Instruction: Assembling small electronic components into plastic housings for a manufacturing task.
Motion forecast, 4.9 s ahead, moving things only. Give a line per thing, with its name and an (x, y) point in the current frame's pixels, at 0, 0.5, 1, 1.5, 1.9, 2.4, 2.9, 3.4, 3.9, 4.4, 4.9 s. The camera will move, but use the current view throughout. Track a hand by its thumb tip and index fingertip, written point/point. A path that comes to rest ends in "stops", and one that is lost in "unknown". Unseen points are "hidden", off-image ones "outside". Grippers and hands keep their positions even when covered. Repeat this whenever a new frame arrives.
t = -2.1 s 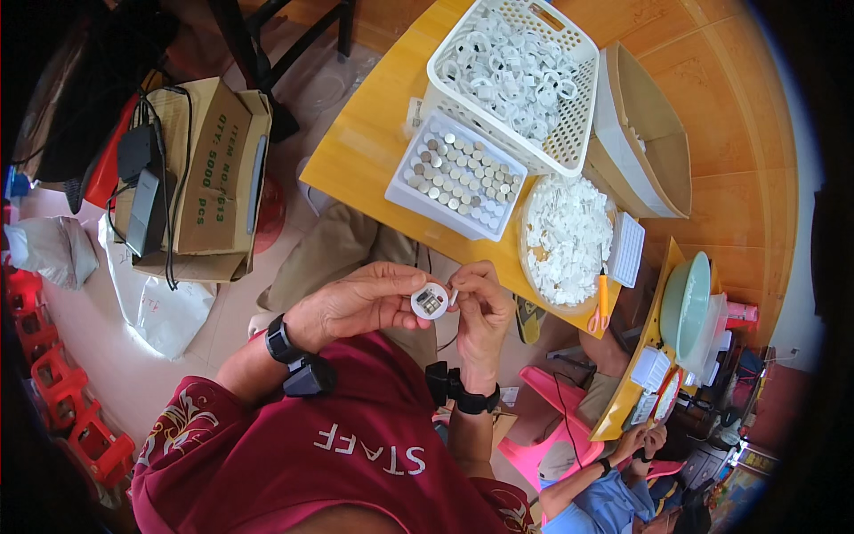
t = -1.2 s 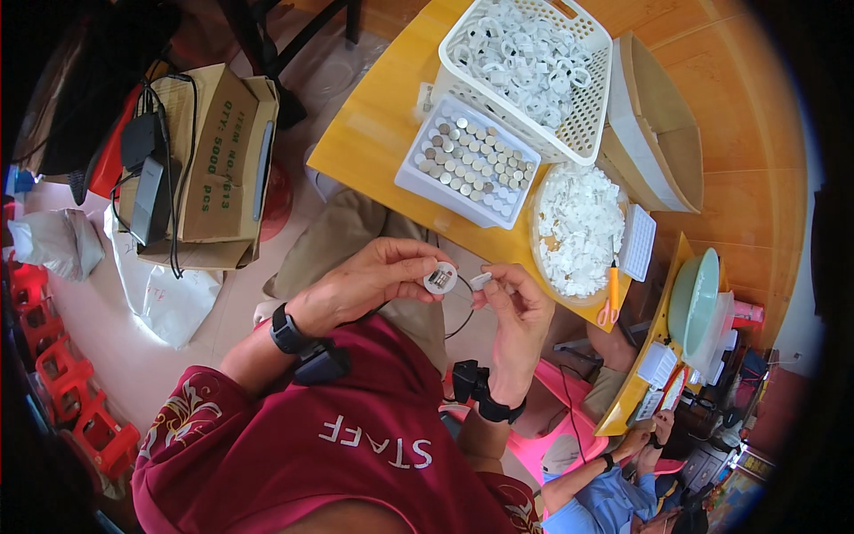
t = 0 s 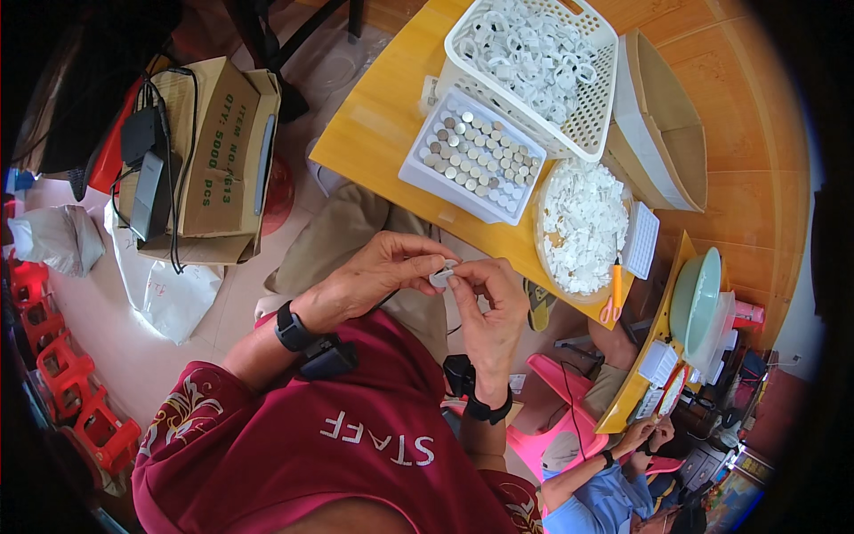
round white plastic housing: (443, 275) (444, 272) (448, 272) (445, 269) (440, 263) (465, 274) (467, 271) (502, 260) (470, 265) (747, 168) hidden
left hand: (439, 261)/(456, 259) (445, 268)/(458, 261) (447, 270)/(456, 261) (441, 269)/(448, 258) (443, 258)/(450, 254) (450, 278)/(473, 257) (452, 271)/(466, 257) (498, 265)/(514, 252) (461, 272)/(477, 253) (394, 355)/(434, 329) (438, 338)/(463, 327)
right hand: (457, 280)/(462, 270) (452, 277)/(461, 265) (457, 276)/(462, 267) (448, 271)/(456, 267) (445, 271)/(456, 264) (468, 283)/(476, 267) (470, 277)/(476, 263) (508, 273)/(517, 264) (477, 278)/(489, 266) (755, 188)/(753, 180) (607, 88)/(604, 66)

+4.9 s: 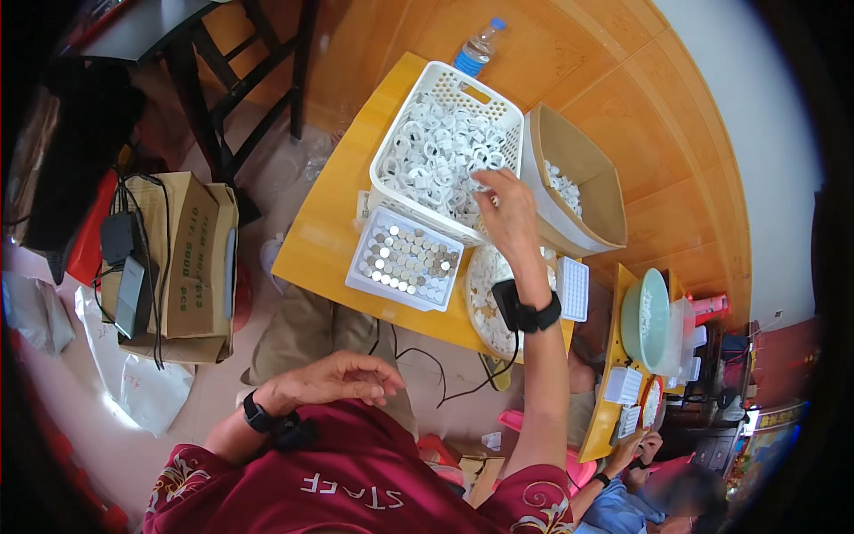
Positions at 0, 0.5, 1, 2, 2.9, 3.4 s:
round white plastic housing: hidden (463, 190) (441, 285) (363, 323) (357, 320) (351, 336)
silver button cell battery: hidden hidden hidden hidden (400, 280) (386, 314)
left hand: (381, 393)/(398, 385) (389, 400)/(405, 391) (361, 343)/(381, 327) (351, 316)/(360, 305) (342, 314)/(361, 305) (337, 329)/(356, 322)
right hand: (481, 198)/(478, 180) (466, 199)/(455, 185) (443, 290)/(435, 269) (371, 327)/(376, 315) (409, 286)/(409, 277) (395, 320)/(393, 312)

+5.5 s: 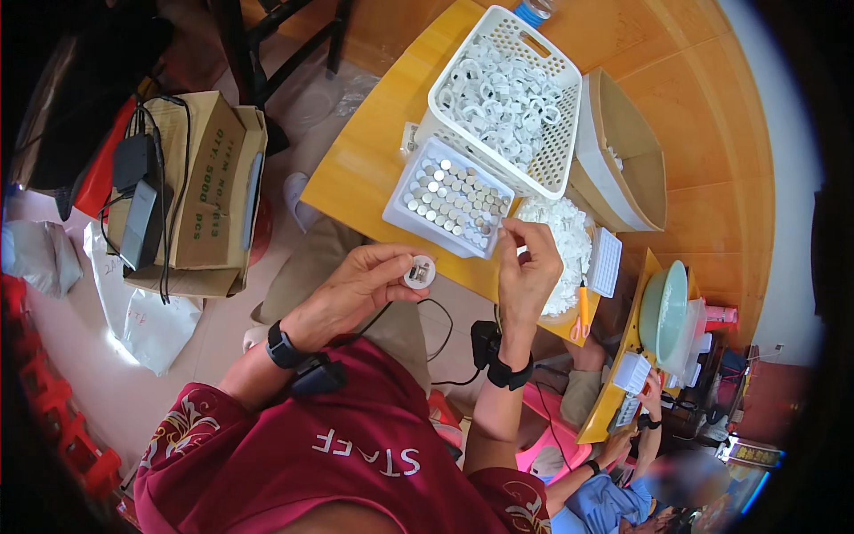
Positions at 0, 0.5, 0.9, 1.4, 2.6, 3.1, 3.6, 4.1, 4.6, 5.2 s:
round white plastic housing: (419, 272) (423, 273) (420, 276) (418, 283) (428, 286) (427, 289) (444, 285) (449, 291) (456, 283) (456, 281)
silver button cell battery: (502, 228) (486, 233) (426, 273) (420, 283) (431, 286) (428, 289) hidden hidden hidden hidden
left hand: (406, 258)/(428, 259) (409, 258)/(430, 260) (408, 265)/(428, 260) (409, 273)/(425, 267) (425, 277)/(437, 273) (428, 277)/(439, 275) (444, 278)/(456, 273) (455, 278)/(465, 276) (455, 277)/(465, 273) (449, 282)/(463, 273)
right hand: (503, 236)/(506, 226) (493, 239)/(497, 233) (438, 281)/(445, 271) (431, 293)/(435, 281) (439, 293)/(441, 284) (439, 295)/(439, 284) (453, 289)/(455, 280) (457, 296)/(454, 288) (458, 289)/(468, 280) (459, 287)/(465, 274)

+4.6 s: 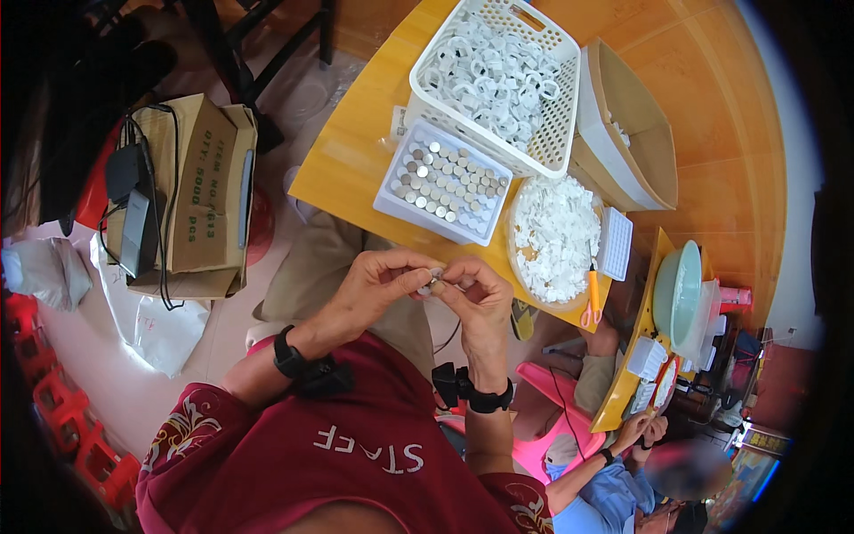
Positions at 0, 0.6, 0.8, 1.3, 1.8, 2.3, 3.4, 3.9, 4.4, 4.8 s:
round white plastic housing: (431, 282) (427, 281) (428, 287) (434, 294) (420, 315) (442, 315) (485, 286) (458, 286) (427, 287) (424, 289)
small white plastic cover: hidden hidden hidden hidden hidden hidden (561, 252) (553, 252) (427, 292) (423, 293)
left hand: (427, 276)/(441, 270) (417, 283)/(434, 272) (420, 290)/(434, 276) (428, 299)/(443, 287) (411, 316)/(428, 307) (434, 310)/(450, 304) (481, 274)/(489, 276) (454, 274)/(464, 276) (419, 274)/(435, 274) (420, 278)/(435, 275)
right hand: (435, 288)/(445, 278) (431, 288)/(438, 273) (427, 293)/(434, 279) (432, 300)/(443, 285) (426, 315)/(431, 304) (450, 315)/(461, 305) (560, 263)/(563, 252) (550, 263)/(556, 252) (438, 295)/(439, 284) (435, 297)/(433, 286)

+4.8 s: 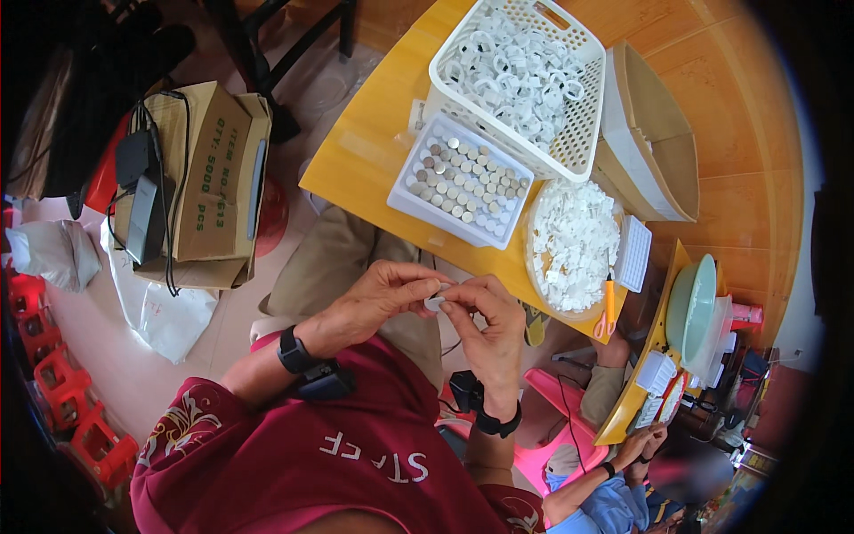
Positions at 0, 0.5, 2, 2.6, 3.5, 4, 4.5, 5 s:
round white plastic housing: (436, 298) (456, 291) (458, 313) (443, 313) (512, 298) (538, 260) hidden hidden
left hand: (434, 285)/(450, 282) (457, 288)/(467, 280) (453, 313)/(463, 298) (423, 323)/(440, 304) (505, 305)/(517, 293) (459, 294)/(492, 222) (366, 354)/(415, 322) (371, 383)/(410, 365)
right hand: (449, 308)/(447, 295) (462, 295)/(471, 286) (460, 320)/(472, 303) (444, 321)/(449, 306) (515, 311)/(526, 300) (554, 275)/(563, 271) (627, 63)/(626, 42) (565, 95)/(562, 73)

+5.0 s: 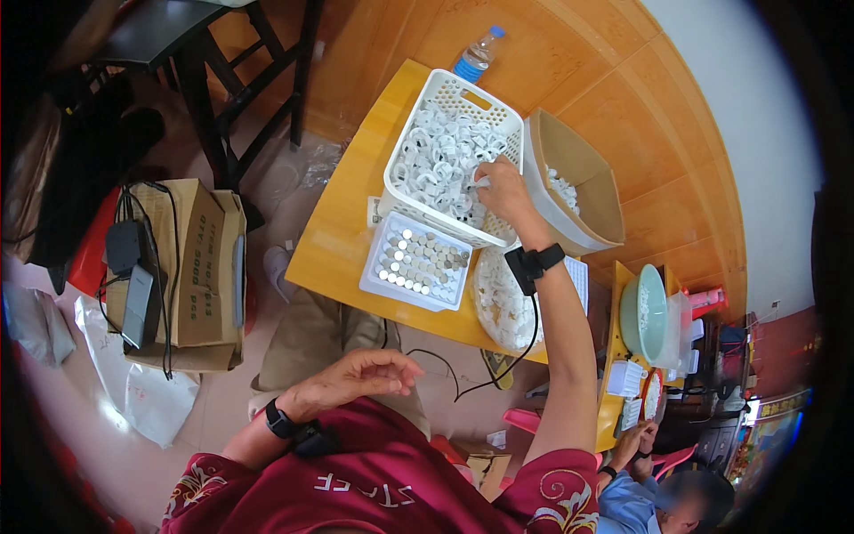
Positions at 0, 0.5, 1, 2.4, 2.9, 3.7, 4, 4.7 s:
round white plastic housing: (479, 179) (474, 311) (427, 364) (389, 325) (391, 333) (396, 334) (394, 336) (389, 342)
silver button cell battery: hidden hidden hidden (430, 296) (393, 331) hidden hidden hidden
silver button cell battery: hidden hidden hidden hidden hidden hidden (457, 270) (444, 295)
left hand: (400, 384)/(418, 373) (404, 364)/(420, 350) (420, 363)/(424, 353) (377, 318)/(387, 310) (382, 331)/(389, 320) (386, 331)/(393, 321) unknown
right hand: (485, 192)/(482, 177) (474, 325)/(477, 289) (430, 372)/(441, 346) (436, 299)/(437, 294) (403, 334)/(402, 328) (432, 321)/(431, 311) (465, 277)/(466, 267) (447, 301)/(450, 296)

